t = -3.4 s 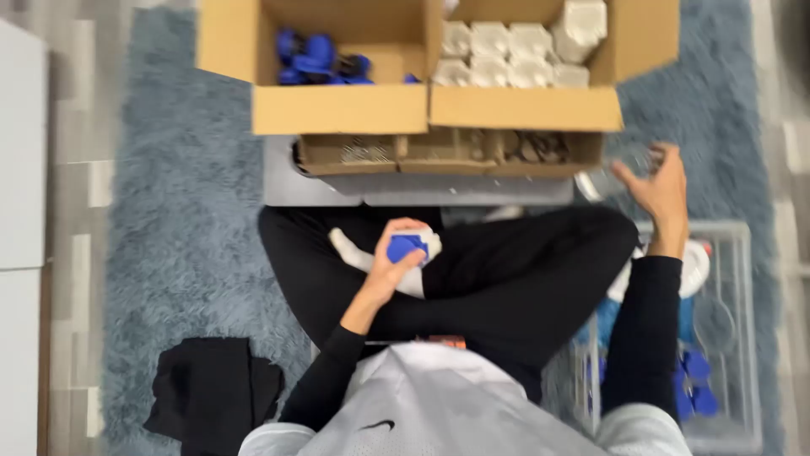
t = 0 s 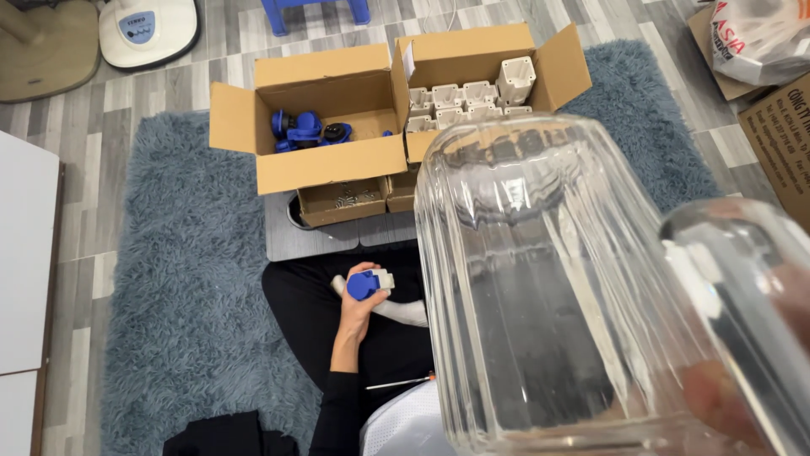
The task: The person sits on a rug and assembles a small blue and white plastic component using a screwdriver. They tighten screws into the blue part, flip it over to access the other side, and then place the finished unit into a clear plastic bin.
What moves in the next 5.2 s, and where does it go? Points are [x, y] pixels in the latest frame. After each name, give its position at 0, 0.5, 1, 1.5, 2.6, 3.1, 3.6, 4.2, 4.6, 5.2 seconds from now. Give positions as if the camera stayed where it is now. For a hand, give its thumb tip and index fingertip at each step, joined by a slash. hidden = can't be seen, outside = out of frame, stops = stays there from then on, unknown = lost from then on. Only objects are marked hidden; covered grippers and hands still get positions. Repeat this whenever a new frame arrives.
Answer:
clear glass mug: hidden [553, 312] [623, 182] [603, 176] [562, 200] stops
blue and white plastic socket: [368, 284] [368, 292] [371, 286] [382, 257] [400, 237] stops
orange-handled screwdriver: [411, 380] [411, 380] [411, 380] [411, 380] [411, 380] [417, 369] [408, 346] [380, 184] [349, 189] [365, 199]
left hand: [388, 291]/[370, 265] [387, 295]/[373, 273] [393, 294]/[369, 273] [401, 263]/[372, 239] [417, 244]/[380, 219] [421, 248]/[393, 220] [378, 277]/[345, 254] [373, 284]/[363, 274] [372, 286]/[363, 277] [345, 226]/[334, 215]

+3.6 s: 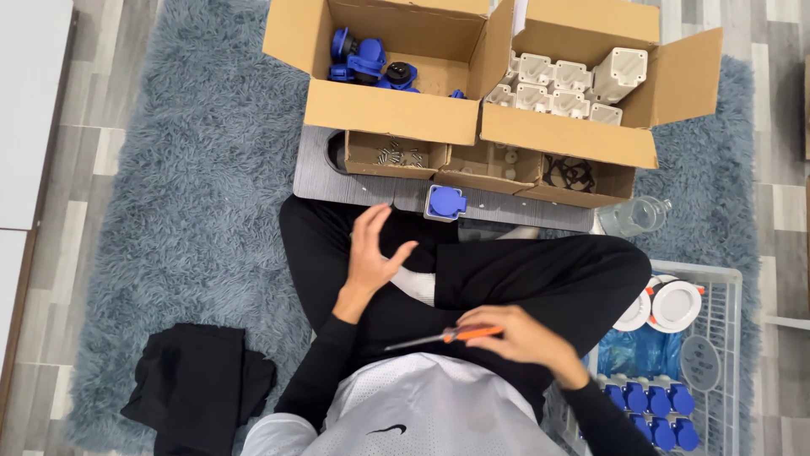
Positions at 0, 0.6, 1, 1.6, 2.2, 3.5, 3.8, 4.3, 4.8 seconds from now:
orange-handled screwdriver: [453, 336] [514, 169] [453, 155] [465, 171] [533, 170] [555, 191] [571, 203] [534, 168] [504, 167]
small metal screw: hidden hidden hidden hidden [419, 145] [426, 173] [451, 199] [465, 202] [462, 204]
left hand: [415, 242]/[389, 208] [401, 243]/[393, 230] [401, 245]/[393, 233] [408, 183]/[400, 167] [420, 157]/[416, 140] [428, 173]/[431, 167] [449, 204]/[447, 191] [463, 227]/[450, 193] [457, 223]/[449, 197]
right hand: [467, 342]/[457, 328] [551, 171]/[591, 151] [475, 154]/[491, 142] [477, 161]/[488, 147] [554, 154]/[577, 141] [581, 168]/[610, 148] [577, 164]/[623, 135] [550, 130]/[566, 122] [515, 145]/[520, 99]

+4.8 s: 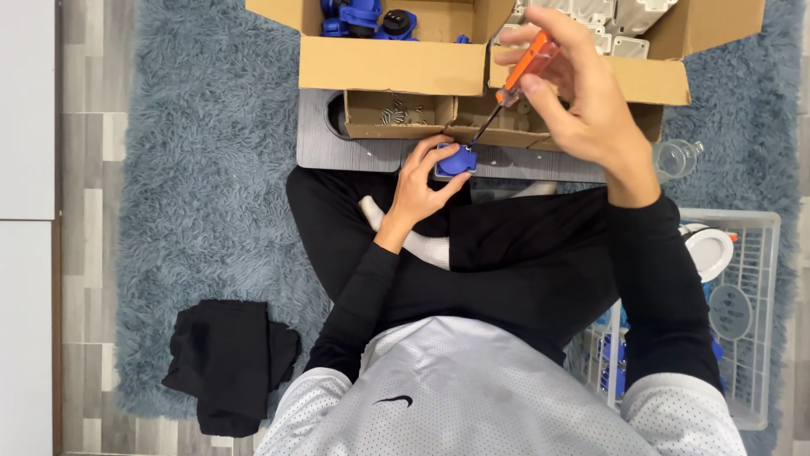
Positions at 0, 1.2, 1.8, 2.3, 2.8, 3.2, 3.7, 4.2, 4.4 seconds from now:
orange-handled screwdriver: [513, 86] [489, 88] [493, 96] [488, 97] [488, 96] [494, 107] [489, 99] stops
right hand: [526, 75]/[530, 16] [470, 90]/[472, 37] [498, 100]/[471, 41] [465, 96]/[471, 42] [460, 98]/[466, 50] [507, 107]/[465, 43] [459, 86]/[474, 49] [481, 111]/[466, 52] [461, 97]/[466, 54]

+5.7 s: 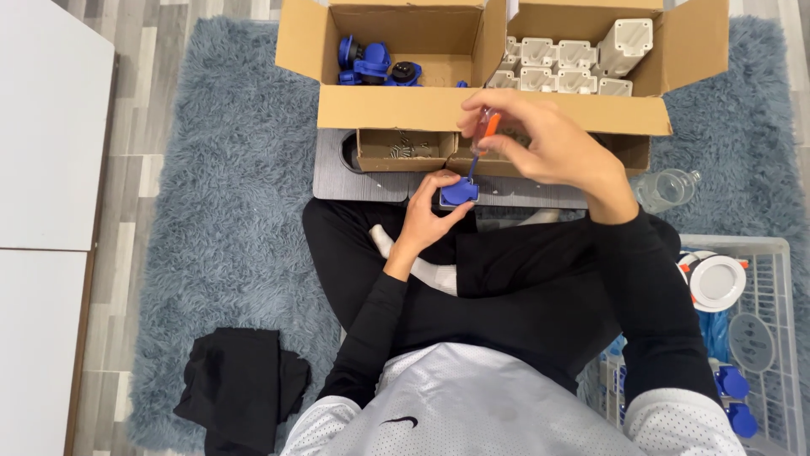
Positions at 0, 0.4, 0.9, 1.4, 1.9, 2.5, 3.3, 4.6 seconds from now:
orange-handled screwdriver: [481, 139] [478, 138] [503, 123] [455, 141] [476, 143] [512, 145] [520, 155] [532, 184]
small metal screw: hidden hidden hidden hidden hidden [411, 144] [410, 150] [425, 197]
left hand: [471, 206]/[459, 178] [471, 206]/[459, 181] [471, 208]/[460, 178] [473, 215]/[459, 183] [468, 205]/[448, 180] [413, 150]/[410, 137] [399, 151]/[405, 146] [421, 196]/[422, 192]
right hand: [477, 145]/[458, 105] [462, 140]/[477, 99] [507, 112]/[543, 71] [455, 143]/[473, 121] [488, 141]/[509, 120] [546, 144]/[574, 129] [560, 155]/[587, 142] [571, 179]/[602, 159]

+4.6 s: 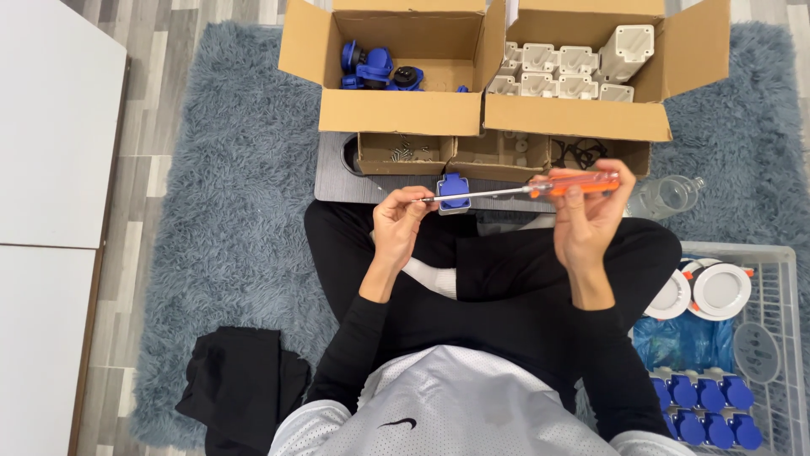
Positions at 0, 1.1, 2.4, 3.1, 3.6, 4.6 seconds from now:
orange-handled screwdriver: [534, 189] [560, 152] [496, 135] [493, 140] stops
small metal screw: [427, 200] [482, 189] [464, 180] stops
left hand: [423, 199]/[424, 195] [474, 207]/[452, 183] stops
right hand: [572, 184]/[604, 164] [582, 137]/[627, 100] [478, 130]/[501, 89] [478, 132]/[487, 89] [497, 149]/[482, 98] [469, 136]/[481, 97]

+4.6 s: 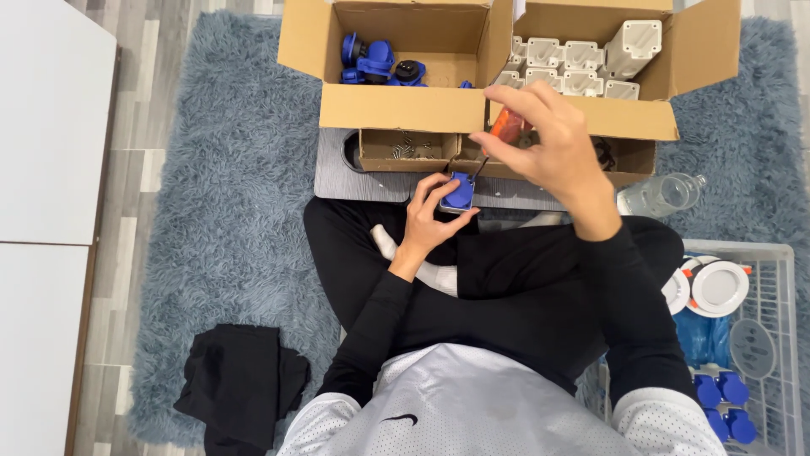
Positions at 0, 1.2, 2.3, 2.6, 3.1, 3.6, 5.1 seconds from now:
orange-handled screwdriver: [497, 139] [500, 149] [499, 143] [496, 148] [489, 149] [494, 152] [472, 144]
left hand: [476, 207]/[457, 181] [475, 209]/[458, 182] [475, 208]/[458, 182] [474, 209]/[457, 182] [475, 209]/[458, 182] [474, 208]/[457, 181] [435, 177]/[426, 155]
right hand: [476, 133]/[489, 94] [510, 156]/[483, 96] [478, 136]/[486, 95] [497, 155]/[478, 105] [473, 159]/[472, 115] [480, 163]/[484, 117] [484, 151]/[502, 131]

